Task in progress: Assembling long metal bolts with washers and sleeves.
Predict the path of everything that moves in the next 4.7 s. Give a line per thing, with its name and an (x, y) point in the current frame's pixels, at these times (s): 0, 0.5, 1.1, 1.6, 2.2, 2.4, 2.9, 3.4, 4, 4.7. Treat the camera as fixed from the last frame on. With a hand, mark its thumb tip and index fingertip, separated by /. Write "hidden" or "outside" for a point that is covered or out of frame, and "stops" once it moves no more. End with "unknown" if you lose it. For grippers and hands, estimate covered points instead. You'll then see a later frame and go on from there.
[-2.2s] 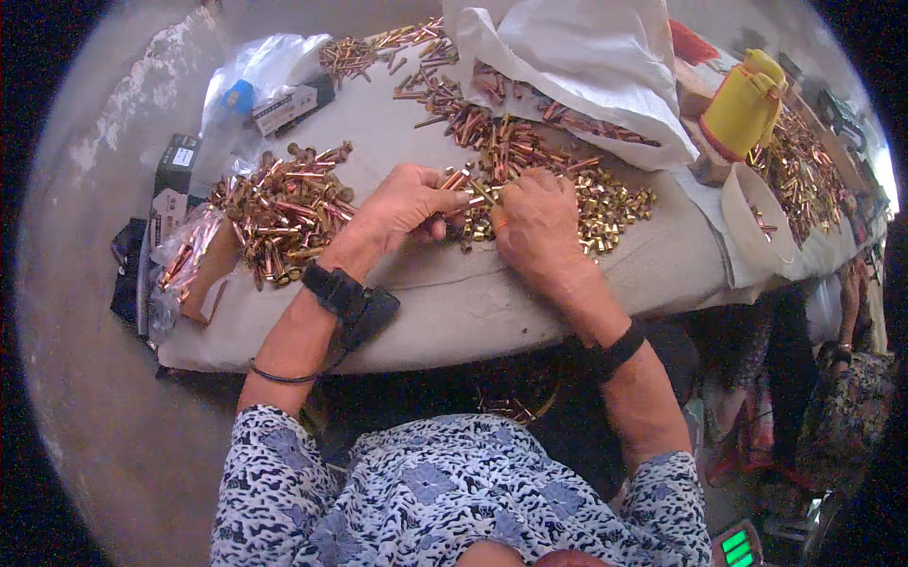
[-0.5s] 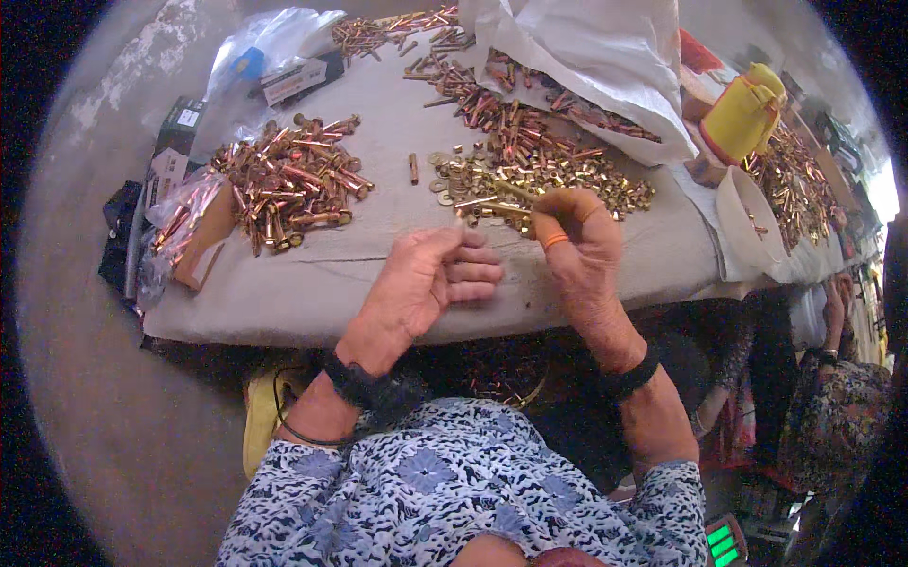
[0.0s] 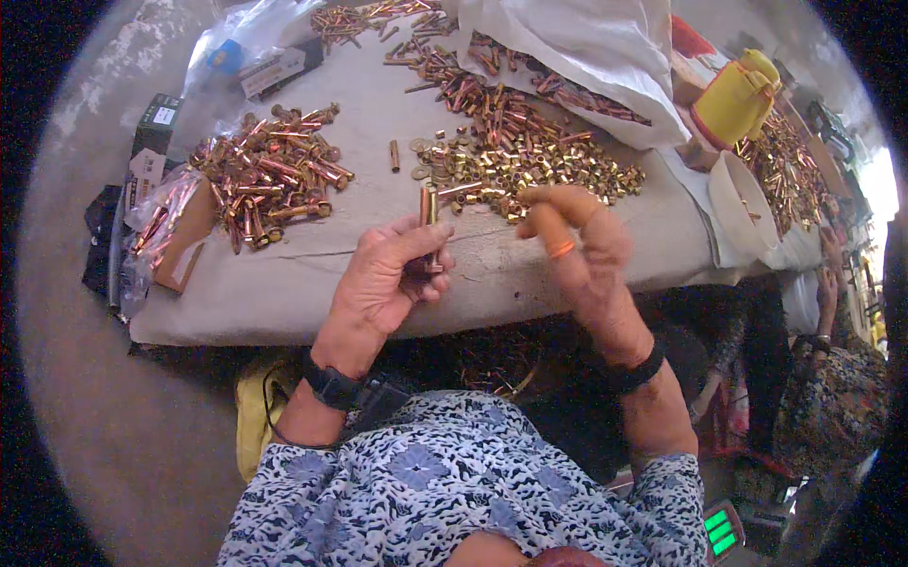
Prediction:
long metal bolt: (433, 215) (401, 215) (382, 204) (399, 207) (434, 235) (435, 237) (437, 222) (456, 229) (466, 231) (467, 243)
long metal bolt: (424, 210) (388, 210) (370, 209) (386, 212) (419, 239) (419, 240) (417, 222) (434, 231) (442, 235) (447, 243)
long metal bolt: hidden (380, 218) (360, 218) (373, 224) (402, 248) (403, 248) (404, 231) (416, 239) (428, 242) (432, 250)
copper-colored sleeve: hidden hidden hidden hidden hidden hidden hidden (565, 136) (524, 215) (505, 223)
flat metal washer: hidden hidden hidden hidden (442, 210) (444, 213) (436, 223) (449, 235) (461, 236) (465, 245)
left hand: (440, 225)/(442, 228) (398, 222)/(408, 225) (374, 223)/(389, 230) (392, 232)/(400, 246) (417, 256)/(411, 277) (421, 256)/(418, 278) (426, 241)/(429, 255) (439, 251)/(433, 270) (445, 255)/(437, 280) (447, 260)/(435, 278)
right hand: (533, 216)/(532, 201) (508, 196)/(512, 180) (455, 193)/(451, 160) (459, 192)/(448, 181) (454, 217)/(447, 200) (453, 227)/(446, 202) (549, 150)/(554, 107) (589, 151)/(588, 138) (544, 205)/(529, 192) (529, 214)/(518, 202)

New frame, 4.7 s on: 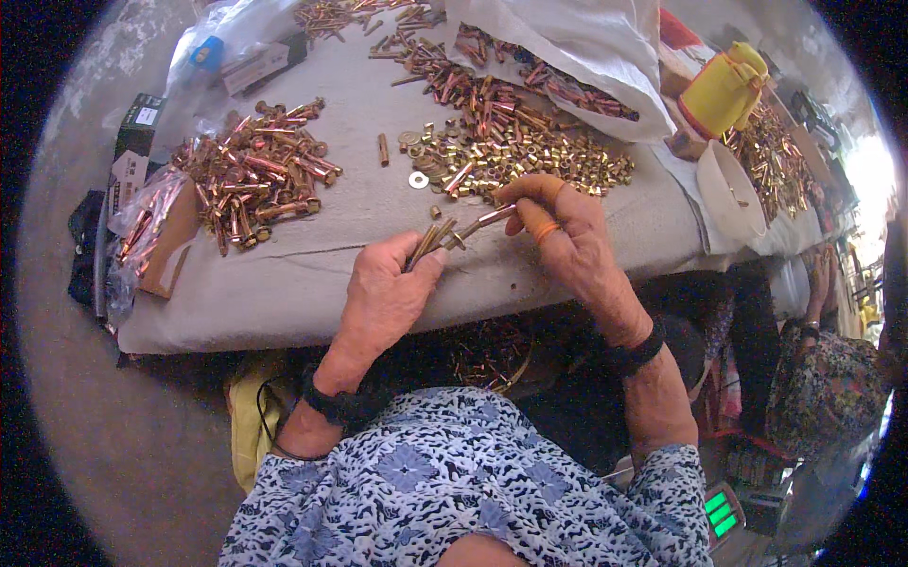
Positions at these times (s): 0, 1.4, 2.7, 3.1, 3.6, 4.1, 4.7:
long metal bolt: (458, 237) (460, 249) (472, 246) (478, 251) (483, 258) (483, 261) (483, 268)
long metal bolt: (438, 238) (444, 244) (451, 244) (459, 248) (463, 254) (463, 257) (466, 263)
long metal bolt: (423, 245) (429, 248) (435, 249) (441, 256) (445, 260) stops
copper-colored sleeve: (497, 215) (466, 244) (475, 244) (480, 251) (483, 258) (483, 261) (483, 268)
brass cone nut: hidden hidden (514, 241) (506, 237) (507, 247) (503, 252) (503, 259)
left hand: (439, 255)/(427, 274) (451, 259)/(457, 265) (458, 262)/(455, 276) (460, 269)/(464, 264) (463, 273)/(456, 273) (461, 279)/(451, 282) (466, 281)/(453, 285)
right hand: (521, 206)/(510, 194) (477, 246)/(477, 243) (511, 253)/(510, 236) (515, 241)/(505, 227) (516, 249)/(506, 235) (512, 250)/(507, 242) (511, 259)/(506, 250)

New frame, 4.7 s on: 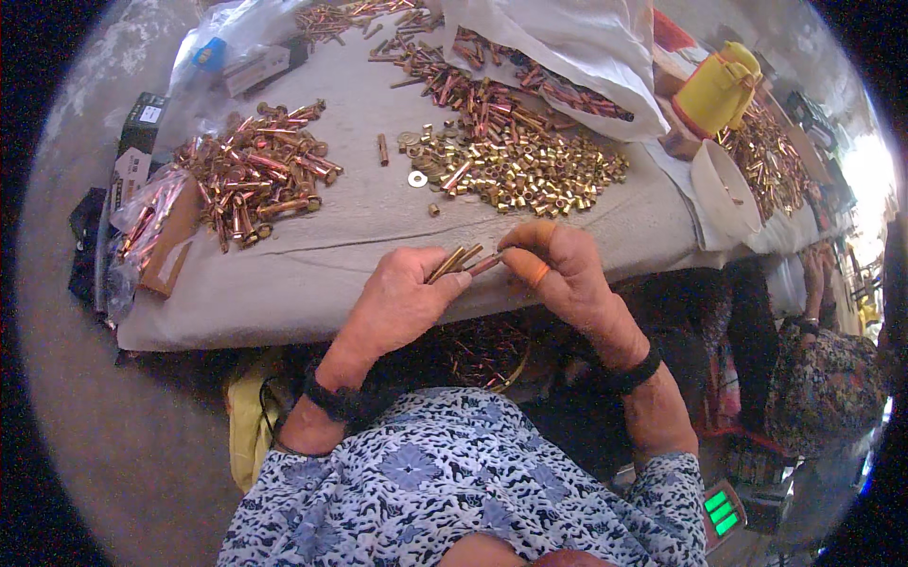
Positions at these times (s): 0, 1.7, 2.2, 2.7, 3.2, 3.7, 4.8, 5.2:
long metal bolt: (482, 265) (486, 262) (485, 265) (484, 256) (482, 261) (483, 262) (303, 210) (303, 210)
long metal bolt: (465, 259) (467, 255) (467, 258) (464, 250) (464, 252) (462, 255) (372, 225) (409, 235)
long metal bolt: (445, 264) (446, 263) (448, 265) (445, 258) (443, 261) (442, 264) (345, 233) (383, 238)
copper-colored sleeve: (482, 265) (486, 262) (485, 265) (484, 256) (483, 261) (484, 262) (304, 214) (304, 214)
flat metal washer: (417, 179) (417, 179) (417, 179) (417, 179) (417, 179) (417, 179) (411, 202) (408, 212)
left hand: (466, 277)/(453, 282) (464, 278)/(463, 276) (464, 280)/(463, 280) (466, 275)/(461, 281) (465, 278)/(465, 283) (464, 280)/(462, 289) (361, 232)/(369, 245) (402, 241)/(399, 265)
right hand: (510, 255)/(505, 247) (514, 245)/(517, 243) (517, 252)/(524, 251) (514, 242)/(520, 242) (502, 248)/(506, 244) (505, 245)/(511, 239) (435, 188)/(428, 175) (417, 218)/(412, 202)

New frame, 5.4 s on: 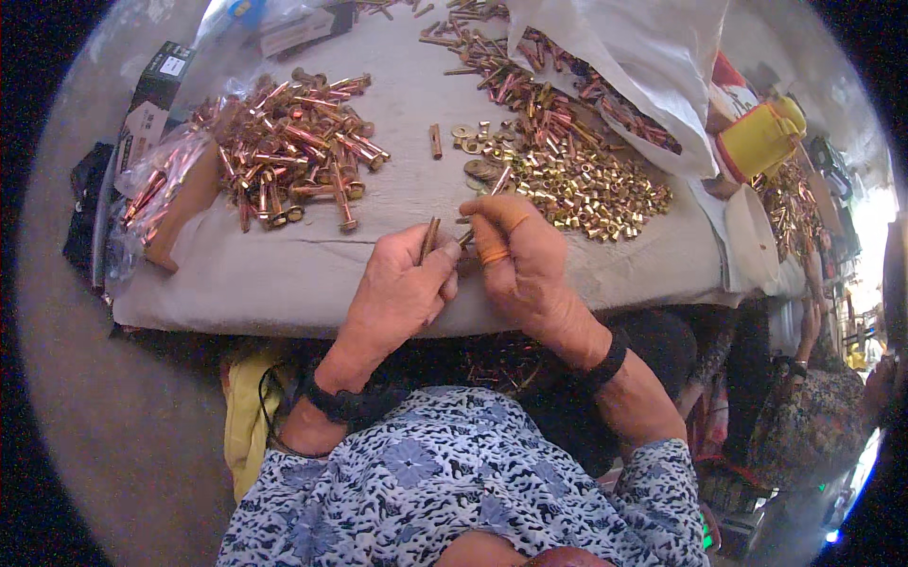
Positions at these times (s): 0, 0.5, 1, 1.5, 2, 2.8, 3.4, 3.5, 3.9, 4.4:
long metal bolt: (464, 238) (456, 233) (457, 218) (468, 222) (480, 233) (470, 232) (479, 236) (478, 236) (479, 236) (484, 242)
long metal bolt: (428, 240) (419, 231) (404, 226) (414, 236) (428, 243) (418, 244) (433, 245) stops
copper-colored sleeve: (501, 180) (501, 180) (518, 181) (538, 183) (529, 203) (472, 230) (479, 236) (478, 235) (479, 236) (484, 241)
flat metal washer: (465, 220) (462, 227) (465, 216) (478, 217) (490, 229) hidden hidden hidden hidden hidden
left hand: (453, 246)/(450, 273) (445, 247)/(448, 268) (433, 231)/(442, 240) (447, 238)/(452, 251) (457, 247)/(459, 255) (452, 249)/(454, 262) (460, 251)/(454, 264) stops
right hand: (476, 225)/(473, 210) (481, 257)/(470, 210) (508, 197)/(498, 175) (530, 200)/(533, 161) (539, 202)/(532, 179) (497, 220)/(498, 208) (510, 235)/(504, 218) (510, 235)/(503, 214) (520, 237)/(514, 223) (521, 237)/(513, 222)

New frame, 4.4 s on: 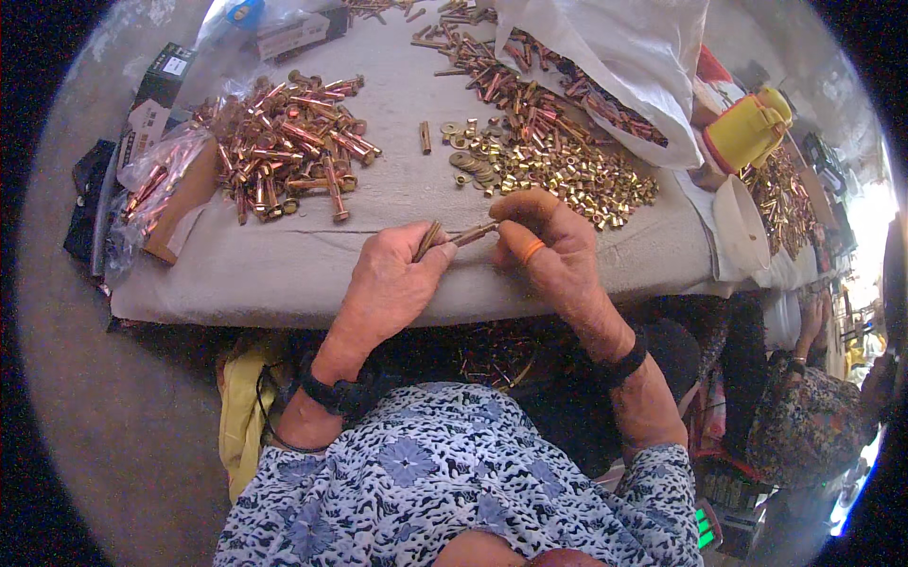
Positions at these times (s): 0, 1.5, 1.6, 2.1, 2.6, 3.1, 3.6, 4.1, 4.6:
long metal bolt: (471, 234) (471, 233) (473, 238) (460, 222) (445, 205) (380, 194) (323, 187) stops
long metal bolt: (426, 241) (426, 238) (430, 241) (415, 233) (398, 224) (372, 220) (349, 216) (300, 183) (421, 199)
copper-colored sleeve: (471, 234) (471, 233) (473, 238) (460, 222) (445, 205) (380, 196) (323, 190) stops
brass cone nut: (497, 224) (494, 222) (496, 228) (479, 210) (461, 191) hidden hidden hidden hidden
left hand: (448, 249)/(436, 259) (449, 248)/(437, 256) (450, 250)/(437, 258) (432, 225)/(427, 244) (429, 224)/(436, 227) (331, 149)/(339, 147) (363, 222)/(346, 208) (311, 183)/(300, 180) (413, 213)/(426, 210)
right hand: (506, 228)/(498, 213) (509, 218)/(508, 217) (509, 220)/(508, 218) (543, 203)/(515, 163) (515, 229)/(504, 199) (488, 229)/(485, 207) (502, 182)/(498, 167) (492, 164)/(484, 144) (490, 176)/(489, 163)

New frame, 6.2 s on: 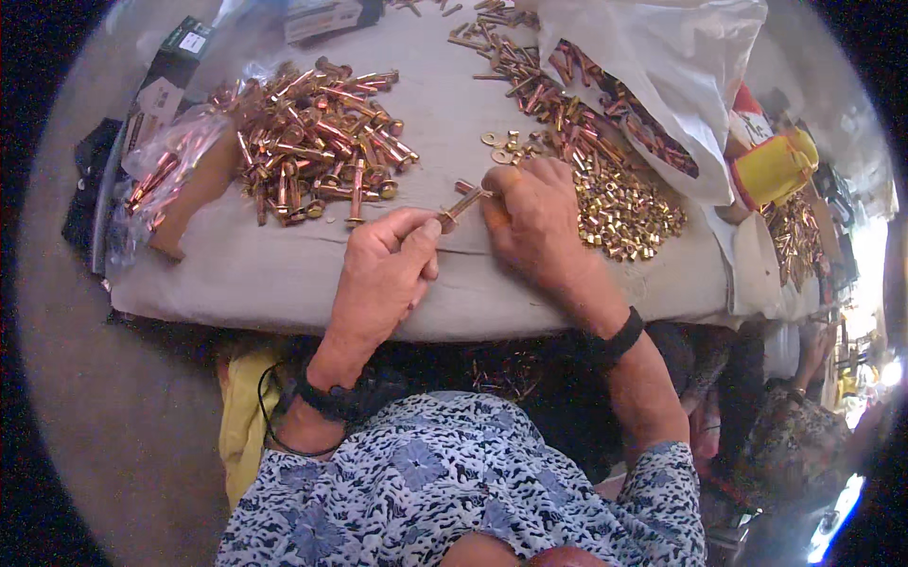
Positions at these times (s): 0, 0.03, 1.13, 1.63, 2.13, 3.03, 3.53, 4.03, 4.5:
long metal bolt: (463, 206) (464, 206) (510, 242) (501, 207) (500, 190) (511, 252) (516, 283) (491, 238) (498, 243)
copper-colored sleeve: (468, 189) (471, 192) (547, 214) (530, 263) (513, 309) (556, 243) (526, 288) (494, 240) (499, 246)
flat metal washer: (445, 221) (445, 221) (493, 250) (491, 231) (490, 213) (490, 260) hidden hidden hidden
left hand: (435, 225)/(448, 234) (436, 225)/(448, 233) (479, 255)/(481, 265) (484, 237)/(477, 223) (494, 222)/(496, 224) (483, 267)/(483, 275) (506, 287)/(506, 289) (470, 251)/(469, 261) (477, 256)/(475, 267)
right hand: (492, 201)/(495, 194) (493, 200)/(494, 193) (548, 217)/(548, 183) (496, 244)/(501, 244) (516, 219)/(526, 215) (571, 243)/(564, 230) (531, 279)/(524, 281) (510, 217)/(517, 205) (535, 239)/(530, 219)

